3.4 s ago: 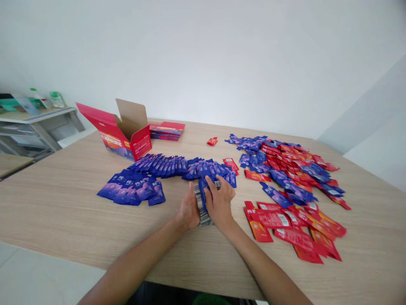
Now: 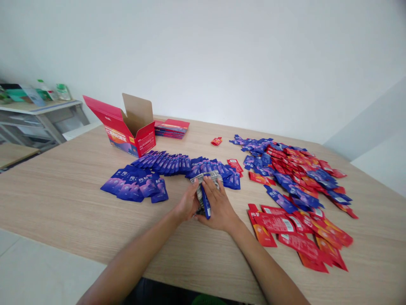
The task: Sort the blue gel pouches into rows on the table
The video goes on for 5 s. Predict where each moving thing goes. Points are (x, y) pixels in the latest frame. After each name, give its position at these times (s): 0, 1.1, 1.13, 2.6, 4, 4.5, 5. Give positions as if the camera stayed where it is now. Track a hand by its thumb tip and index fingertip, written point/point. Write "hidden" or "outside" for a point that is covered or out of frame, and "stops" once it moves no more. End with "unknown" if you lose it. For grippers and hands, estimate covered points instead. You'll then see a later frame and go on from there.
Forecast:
striped grey folded cloth: (203, 188) (200, 199) (200, 199) hidden (204, 204) (205, 207) (204, 204)
blue gel pouch: (206, 202) (207, 190) (207, 189) (218, 187) (206, 186) (207, 187) (209, 184)
right hand: (196, 216)/(201, 183) (203, 196)/(209, 176) (202, 196)/(211, 175) (216, 188)/(215, 179) (207, 190)/(209, 179) (204, 194)/(204, 182) (207, 193)/(206, 182)

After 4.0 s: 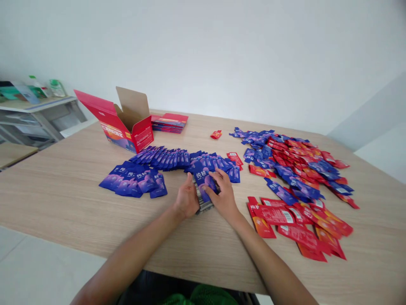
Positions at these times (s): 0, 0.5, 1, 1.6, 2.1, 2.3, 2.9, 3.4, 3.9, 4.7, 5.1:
striped grey folded cloth: (203, 198) (204, 202) (203, 199) (200, 186) (206, 184) (202, 189) (205, 198) (213, 197) (213, 198) (209, 201) (204, 186)
blue gel pouch: (204, 180) (206, 181) (207, 179) (199, 190) (199, 191) (202, 193) (211, 186) (227, 176) (227, 176) (201, 183) (197, 192)
left hand: (193, 173)/(212, 173) (190, 173)/(213, 175) (190, 172)/(213, 174) (173, 168)/(203, 168) (181, 170)/(206, 169) (186, 172)/(209, 171) (197, 174)/(216, 174) (201, 177)/(218, 180) (210, 184)/(218, 183) (180, 174)/(207, 177) (172, 172)/(201, 176)
right hand: (206, 185)/(207, 173) (203, 188)/(203, 176) (206, 187)/(204, 176) (201, 197)/(195, 183) (199, 199)/(196, 180) (202, 195)/(198, 177) (208, 185)/(215, 168) (225, 171)/(236, 165) (239, 170)/(231, 168) (204, 194)/(200, 184) (207, 200)/(200, 194)

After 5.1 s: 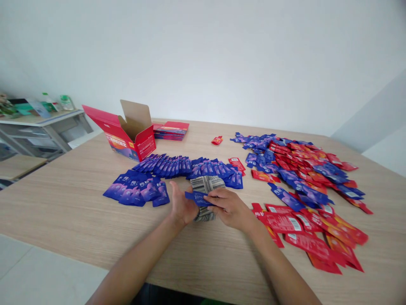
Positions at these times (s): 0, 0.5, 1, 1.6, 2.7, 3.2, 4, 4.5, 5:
striped grey folded cloth: (206, 193) (212, 204) (217, 212) (217, 210) (215, 215) stops
blue gel pouch: (199, 199) (231, 176) (237, 176) (236, 176) (175, 178) (162, 192) (166, 190) (156, 191) (158, 190)
blue gel pouch: (287, 198) (287, 198) (287, 198) (287, 198) (287, 198) (287, 198) (287, 198) (274, 187) (267, 177)
left hand: (174, 180)/(202, 183) (204, 185)/(218, 186) (215, 196)/(221, 198) (214, 192)/(220, 197) (180, 174)/(172, 163) (164, 182)/(159, 181) (176, 201)/(169, 185) (157, 205)/(161, 185) (164, 204)/(162, 181)
right hand: (209, 207)/(203, 201) (235, 177)/(233, 186) (241, 175)/(239, 186) (240, 176)/(237, 184) (214, 187)/(212, 186) (234, 177)/(231, 177) (272, 189)/(279, 185) (271, 190)/(272, 188) (273, 171)/(264, 178)

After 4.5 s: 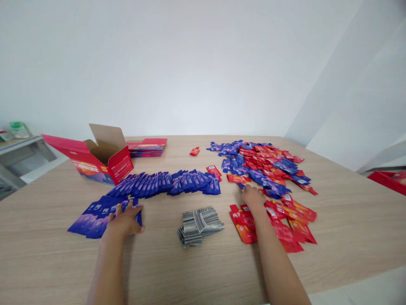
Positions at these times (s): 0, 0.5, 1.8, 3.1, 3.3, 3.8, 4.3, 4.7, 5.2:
striped grey folded cloth: (200, 225) (200, 225) (193, 223) (198, 214) (196, 212) (181, 203) (186, 206) (191, 209) (180, 205)
blue gel pouch: (245, 187) (237, 180) (194, 196) (172, 209) stops
left hand: (138, 230)/(141, 207) (146, 227)/(142, 203) (190, 203)/(194, 204) (164, 201)/(185, 196) (160, 201)/(184, 196) (151, 197)/(175, 191) (158, 196)/(181, 196) (159, 197)/(186, 194) (149, 195)/(179, 186)
right hand: (244, 191)/(245, 189) (241, 174)/(236, 181) (204, 189)/(202, 199) (180, 223)/(173, 205) (180, 222)/(171, 205) (182, 225)/(172, 210) (182, 224)/(172, 209) (181, 227)/(171, 209) (188, 225)/(171, 211)

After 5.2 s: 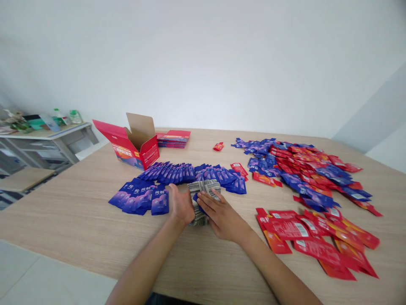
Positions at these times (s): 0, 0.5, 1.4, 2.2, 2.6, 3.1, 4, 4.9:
striped grey folded cloth: (203, 197) (206, 198) (202, 199) (207, 206) (218, 224) (216, 223) (212, 210) (209, 219)
blue gel pouch: (199, 201) (204, 203) (221, 211) (215, 206) (227, 203) (220, 205) (225, 190) (212, 204)
left hand: (175, 182)/(204, 178) (184, 182)/(208, 182) (191, 182)/(206, 181) (202, 188)/(217, 190) (220, 202)/(231, 208) (211, 197)/(224, 202) (206, 192)/(220, 193) (196, 188)/(217, 191)
right hand: (211, 218)/(196, 201) (213, 218)/(196, 201) (219, 201)/(212, 188) (213, 199)/(212, 198) (227, 190)/(227, 192) (218, 193)/(219, 192) (222, 191)/(229, 175) (212, 202)/(214, 192)

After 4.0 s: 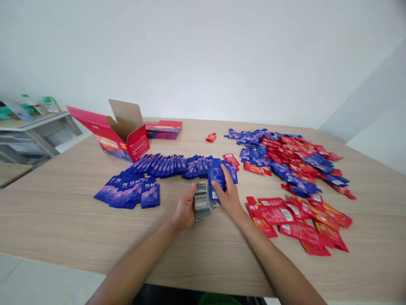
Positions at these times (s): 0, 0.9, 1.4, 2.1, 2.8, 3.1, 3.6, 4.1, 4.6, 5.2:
striped grey folded cloth: (203, 201) (201, 210) (196, 190) (197, 189) (193, 196) (196, 196) (200, 198) (199, 201) (197, 195) (196, 193)
blue gel pouch: (216, 180) (203, 195) (188, 192) (185, 198) (209, 191) (211, 189) (217, 186) (197, 189) (200, 192) (200, 195)
left hand: (198, 184)/(212, 184) (187, 180)/(209, 183) (164, 177)/(189, 177) (163, 178)/(192, 176) (187, 175)/(201, 173) (192, 178)/(202, 176) (194, 180)/(206, 179) (187, 179)/(204, 178) (191, 178)/(203, 177) (186, 176)/(201, 174)
right hand: (214, 182)/(220, 166) (204, 193)/(205, 183) (193, 208)/(190, 192) (193, 214)/(189, 203) (206, 185)/(212, 173) (208, 185)/(217, 172) (213, 181)/(215, 177) (205, 199)/(193, 187) (212, 200)/(199, 192) (212, 204)/(194, 197)

